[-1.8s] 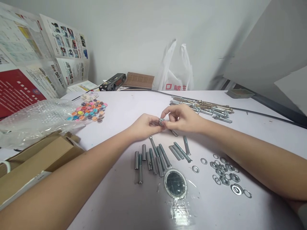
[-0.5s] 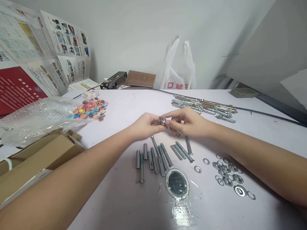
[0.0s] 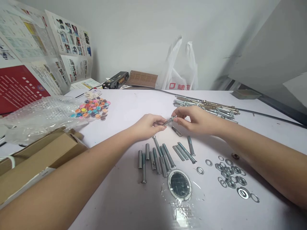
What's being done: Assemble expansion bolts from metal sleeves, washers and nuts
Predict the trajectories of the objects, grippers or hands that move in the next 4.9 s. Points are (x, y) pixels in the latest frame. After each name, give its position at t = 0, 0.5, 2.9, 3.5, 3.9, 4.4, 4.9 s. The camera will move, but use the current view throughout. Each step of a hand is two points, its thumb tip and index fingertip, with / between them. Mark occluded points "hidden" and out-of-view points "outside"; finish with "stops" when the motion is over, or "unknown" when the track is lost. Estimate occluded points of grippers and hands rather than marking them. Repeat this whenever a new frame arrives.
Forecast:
assembled expansion bolt: (167, 122) (170, 122) (208, 114) hidden hidden hidden hidden
threaded steel bolt: (191, 146) (191, 146) (191, 146) (192, 148) (180, 123) (165, 121) (167, 121)
left hand: (166, 128)/(169, 125) (166, 128)/(169, 126) (165, 119)/(163, 123) (165, 119)/(162, 125) (177, 130)/(176, 128) (168, 127)/(167, 127) (167, 130)/(166, 130)
right hand: (175, 121)/(174, 122) (177, 125)/(185, 127) (215, 118)/(214, 116) (187, 144)/(204, 142) (178, 125)/(192, 131) (213, 162)/(225, 162) (221, 166)/(229, 171)

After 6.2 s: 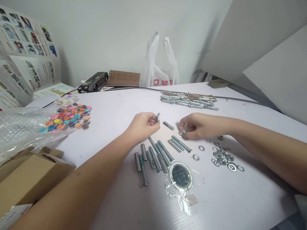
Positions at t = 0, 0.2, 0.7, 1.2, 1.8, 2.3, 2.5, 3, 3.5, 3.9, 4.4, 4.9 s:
metal sleeve: (174, 146) (174, 146) (174, 146) (174, 146) (175, 146) (169, 134) (159, 104) (160, 108) (159, 111) (160, 116) (158, 119) hidden
flat steel washer: (201, 148) (201, 148) (200, 148) (194, 131) hidden hidden hidden hidden hidden hidden hidden (169, 116)
left hand: (160, 125)/(158, 127) (161, 125)/(158, 127) (161, 125)/(158, 126) (160, 126)/(158, 126) (161, 126)/(158, 126) (160, 126)/(159, 126) (160, 126)/(158, 126) (160, 126)/(157, 127) (160, 126)/(157, 127) (160, 126)/(157, 127) (160, 127)/(160, 125) (164, 121)/(163, 117)
right hand: (184, 137)/(183, 133) (189, 135)/(185, 132) (204, 152)/(207, 148) (196, 131)/(204, 130) (182, 146)/(188, 147) (172, 138)/(175, 143) (164, 109)/(163, 115) (163, 111)/(162, 119) (163, 114)/(161, 121) (162, 111)/(159, 109) (176, 111)/(171, 117) (169, 115)/(168, 115)

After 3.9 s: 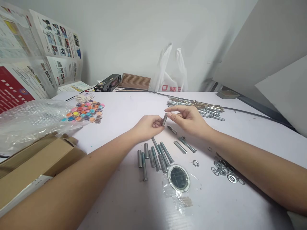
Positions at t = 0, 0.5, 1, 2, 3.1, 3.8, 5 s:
flat steel washer: hidden hidden (174, 121) (166, 116) (163, 122) stops
small spring washer: (210, 149) (210, 149) (210, 149) (210, 149) (210, 149) (209, 145) (163, 121)
left hand: (164, 129)/(161, 129) (164, 130)/(164, 127) (169, 124)/(168, 121) (167, 127)/(167, 127) stops
right hand: (167, 115)/(165, 113) (181, 117)/(176, 121) (173, 119)/(172, 119) (166, 116)/(164, 117) (185, 131)/(186, 133) (218, 148)/(225, 149) (177, 119)/(186, 124)

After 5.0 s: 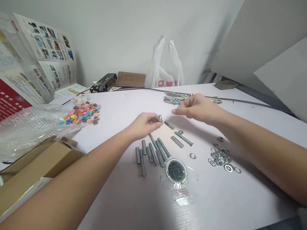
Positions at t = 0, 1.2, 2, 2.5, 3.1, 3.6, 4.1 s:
threaded steel bolt: (159, 119) (160, 119) (160, 119) (160, 119) (161, 119) (164, 116) (166, 114)
steel hex nut: (181, 132) (161, 117) (161, 117) (161, 118) (162, 118) (169, 113) (169, 111)
left hand: (163, 125)/(163, 125) (164, 124)/(165, 124) (164, 125)/(164, 125) (164, 125)/(164, 126) (164, 125)/(164, 125) (161, 121)/(163, 120) (164, 121)/(163, 119)
right hand: (173, 115)/(182, 118) (163, 119)/(160, 116) (170, 107)/(178, 120) (168, 109)/(168, 117) (164, 121)/(156, 120) (174, 116)/(168, 113) (168, 116)/(164, 112)

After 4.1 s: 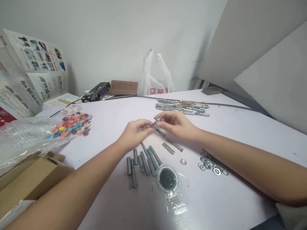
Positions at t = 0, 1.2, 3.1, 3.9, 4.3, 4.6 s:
threaded steel bolt: (175, 145) (175, 145) (151, 126) stops
metal sleeve: (161, 132) (161, 132) (151, 117) (150, 121) (150, 127) hidden

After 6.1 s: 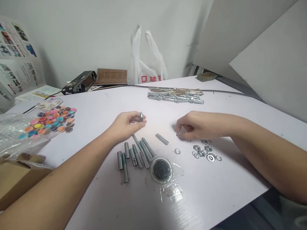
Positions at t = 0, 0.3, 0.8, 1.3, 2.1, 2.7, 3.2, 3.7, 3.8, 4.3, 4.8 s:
flat steel washer: (177, 151) (177, 152) (146, 109) (143, 116) (143, 117) (142, 118) (144, 118) (144, 118) (144, 119) hidden hidden
steel hex nut: (179, 134) (178, 135) (176, 136) (176, 136) (176, 136) (176, 136) (175, 137) (154, 115) (143, 111) (133, 117) (141, 115)
small spring washer: hidden hidden (186, 141) (186, 141) (166, 122) (136, 113) (141, 117) (141, 117) (141, 118) hidden hidden
right hand: (184, 139)/(185, 138) (180, 157)/(181, 153) (142, 111)/(153, 114) (145, 113)/(155, 116) (165, 126)/(175, 129) (138, 112)/(148, 117) (176, 138)/(181, 135) (156, 120)/(158, 119) (147, 115)/(148, 113) (138, 118)/(136, 117) (145, 118)/(150, 118)

